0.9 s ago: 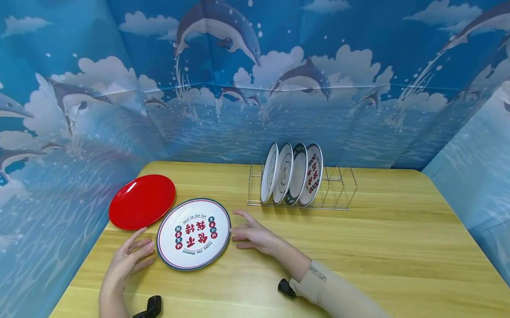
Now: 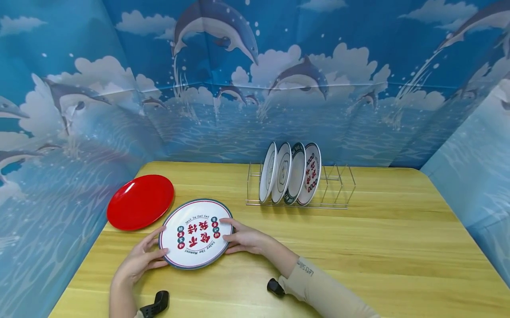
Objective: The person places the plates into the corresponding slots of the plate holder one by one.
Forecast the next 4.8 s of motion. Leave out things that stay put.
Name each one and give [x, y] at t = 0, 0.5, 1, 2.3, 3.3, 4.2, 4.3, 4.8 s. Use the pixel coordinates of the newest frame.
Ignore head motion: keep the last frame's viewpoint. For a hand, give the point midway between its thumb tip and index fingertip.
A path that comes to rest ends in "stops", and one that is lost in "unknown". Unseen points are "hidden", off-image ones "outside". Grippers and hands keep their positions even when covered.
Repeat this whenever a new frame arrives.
large white plate with red Chinese characters: [196, 234] [200, 221] [215, 209] [343, 134] [358, 156] [328, 166] [328, 168] [327, 170]
left hand: [175, 238] [178, 227] [192, 217] [246, 183] [260, 179] stops
right hand: [228, 229] [236, 215] [252, 202] [386, 146] [384, 164] [339, 168] [338, 170] [335, 175]

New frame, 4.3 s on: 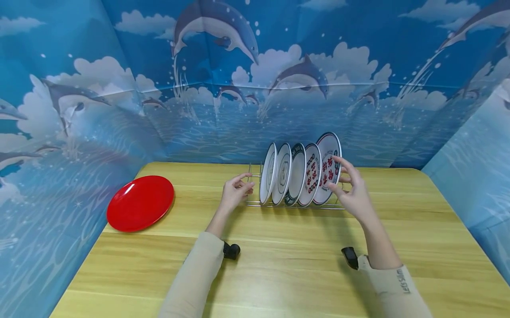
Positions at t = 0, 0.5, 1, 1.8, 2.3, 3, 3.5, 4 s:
left hand: [261, 179] [261, 179] [261, 179] [254, 182] [216, 190] [150, 207] [119, 223] [116, 223]
right hand: [339, 170] [337, 175] [337, 178] [337, 177] [334, 172] [262, 190] [238, 192] [226, 193]

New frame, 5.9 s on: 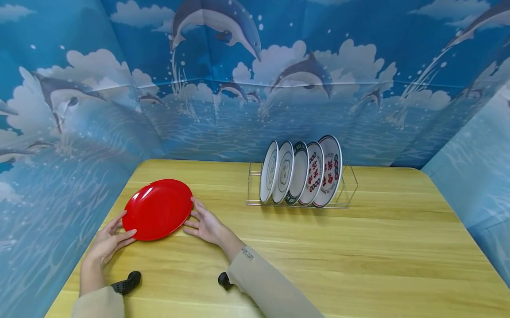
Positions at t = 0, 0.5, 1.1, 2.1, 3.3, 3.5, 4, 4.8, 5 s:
red plate: [158, 209] [169, 200] [190, 181] [264, 143] [403, 139] [387, 148] [363, 159] [347, 172] [349, 172]
left hand: [138, 219] [148, 209] [171, 196] [224, 183] [260, 180] stops
right hand: [200, 200] [197, 200] [219, 182] [300, 150] [431, 152] [416, 160] [381, 166] [354, 177] [355, 177]

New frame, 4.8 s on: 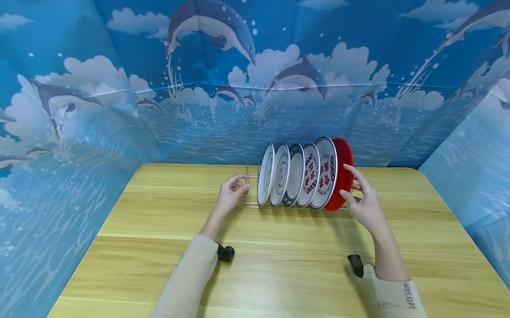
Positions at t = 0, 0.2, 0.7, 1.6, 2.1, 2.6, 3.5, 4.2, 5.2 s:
large white plate with red Chinese characters: [327, 171] [327, 171] [327, 171] [329, 171] [334, 161] [334, 161] [334, 161] [334, 161] [299, 147]
red plate: [343, 173] [344, 173] [345, 172] [347, 170] [351, 157] [351, 157] [351, 157] [352, 156] [300, 133]
metal wire plate rack: [299, 190] [299, 190] [299, 190] [301, 192] [302, 197] [301, 197] [301, 197] [302, 198] [292, 204]
left hand: [257, 181] [257, 181] [257, 181] [260, 185] [273, 205] [269, 201] [263, 184] [266, 190] [283, 223]
right hand: [350, 178] [350, 178] [356, 178] [353, 183] [360, 169] [372, 163] [281, 208] [276, 208] [304, 230]

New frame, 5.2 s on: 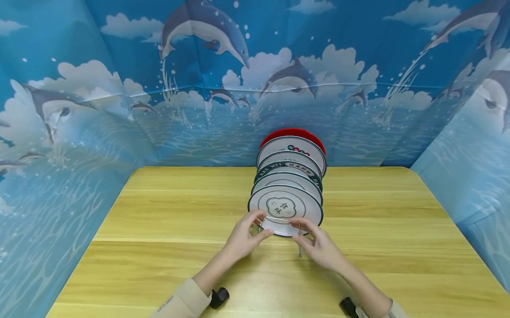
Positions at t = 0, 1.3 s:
red plate: [293, 133] [281, 132]
right hand: [299, 229] [309, 225]

